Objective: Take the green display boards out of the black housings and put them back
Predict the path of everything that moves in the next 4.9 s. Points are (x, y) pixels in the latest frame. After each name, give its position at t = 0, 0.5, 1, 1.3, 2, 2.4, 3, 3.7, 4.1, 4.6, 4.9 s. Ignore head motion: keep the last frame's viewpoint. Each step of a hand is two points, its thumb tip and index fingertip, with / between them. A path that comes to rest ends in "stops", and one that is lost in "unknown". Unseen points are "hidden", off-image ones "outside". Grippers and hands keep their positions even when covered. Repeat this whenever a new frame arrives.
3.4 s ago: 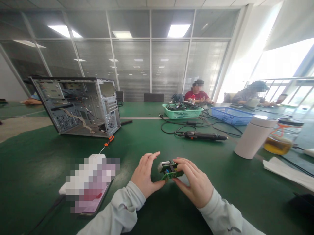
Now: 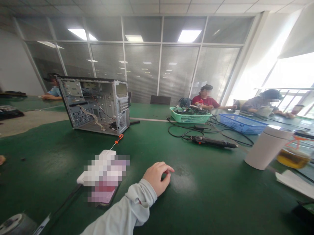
green display circuit board: hidden (190, 184) (177, 169) (181, 162) (181, 165) (180, 166) (183, 172) (178, 170) (177, 171) (174, 176) (170, 165)
black plastic housing: hidden (190, 186) (179, 170) (182, 170) (180, 173) (181, 171) (183, 176) (180, 183) (179, 184) (179, 185) (179, 178)
left hand: (167, 175)/(173, 174) (162, 162)/(169, 164) (167, 163)/(170, 162) (171, 171)/(170, 157) (165, 160)/(170, 165) (172, 169)/(172, 164) (177, 174)/(172, 170) (171, 163)/(169, 164) (175, 172)/(173, 169) (177, 175)/(172, 178) (167, 158)/(168, 168)

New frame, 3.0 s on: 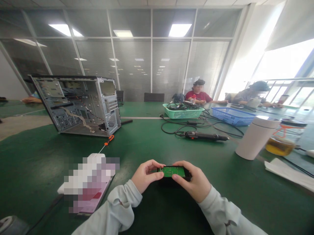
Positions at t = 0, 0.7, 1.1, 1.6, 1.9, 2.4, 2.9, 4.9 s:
green display circuit board: (173, 172) (168, 170) (167, 171) (164, 177) (160, 165) (151, 159) (150, 160) (154, 164)
black plastic housing: (173, 176) (170, 184) (169, 185) (169, 187) (169, 178) (170, 177) (178, 166) hidden
left hand: (166, 175)/(162, 170) (160, 164)/(158, 164) (164, 173)/(163, 169) (166, 176)/(162, 179) (156, 158)/(158, 169) (145, 154)/(151, 158) (144, 155)/(152, 159) (151, 156)/(159, 167)
right hand: (173, 174)/(173, 167) (172, 174)/(175, 172) (172, 174)/(174, 172) (170, 179)/(171, 175) (171, 176)/(172, 162) (175, 169)/(169, 172) (180, 163)/(167, 170) unknown

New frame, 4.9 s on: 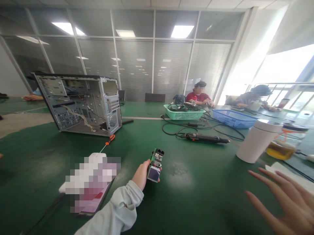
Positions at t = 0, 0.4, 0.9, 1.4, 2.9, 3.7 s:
green display circuit board: (156, 165) (167, 183) (169, 190) (172, 184) (174, 179) (179, 177)
left hand: (153, 157)/(161, 168) (165, 172)/(163, 187) (166, 173)/(168, 178) (156, 160)/(165, 168) (159, 161)/(164, 170) (159, 162)/(165, 170)

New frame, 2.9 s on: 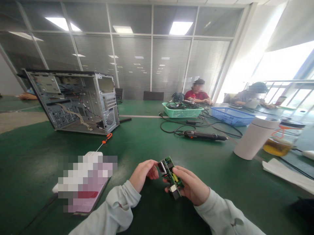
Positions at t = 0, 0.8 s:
right hand: (172, 168)/(167, 170) (171, 173)/(175, 171)

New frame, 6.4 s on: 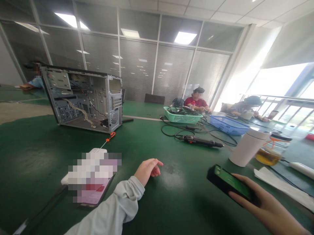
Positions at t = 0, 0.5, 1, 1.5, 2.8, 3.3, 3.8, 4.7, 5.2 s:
green display circuit board: (233, 182) (167, 169) (168, 167) hidden (173, 168) (169, 170) (168, 168) (161, 161) (155, 159)
black plastic housing: (231, 185) (167, 172) (169, 168) (171, 168) (174, 173) (173, 179) (172, 180) stops
left hand: (159, 158)/(162, 166) (157, 159)/(159, 159) (160, 162)/(162, 159) (163, 165)/(163, 159) (165, 168)/(163, 164) (166, 171)/(165, 165) (163, 165)/(163, 170) (156, 155)/(159, 161) (151, 155)/(157, 158)
right hand: (223, 188)/(222, 174) (169, 174)/(168, 162) (175, 175)/(175, 163) (175, 164)/(178, 169) (173, 173)/(175, 166) (173, 174)/(175, 171) (173, 174)/(174, 162) (171, 178)/(172, 164) (173, 171)/(172, 164)

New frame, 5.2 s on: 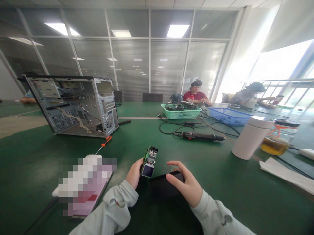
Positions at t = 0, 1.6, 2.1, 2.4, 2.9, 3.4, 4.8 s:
green display circuit board: (150, 162) (144, 163) (145, 163) (147, 165) (157, 180) (161, 177) (170, 179)
black plastic housing: (166, 185) (219, 183) hidden hidden hidden hidden hidden
left hand: (145, 158)/(152, 160) (140, 157)/(150, 156) (141, 158)/(151, 158) (143, 158)/(153, 161) (159, 173)/(161, 170) (155, 168)/(160, 167) (154, 162)/(158, 167)
right hand: (167, 174)/(167, 166) (212, 187)/(216, 173) unknown

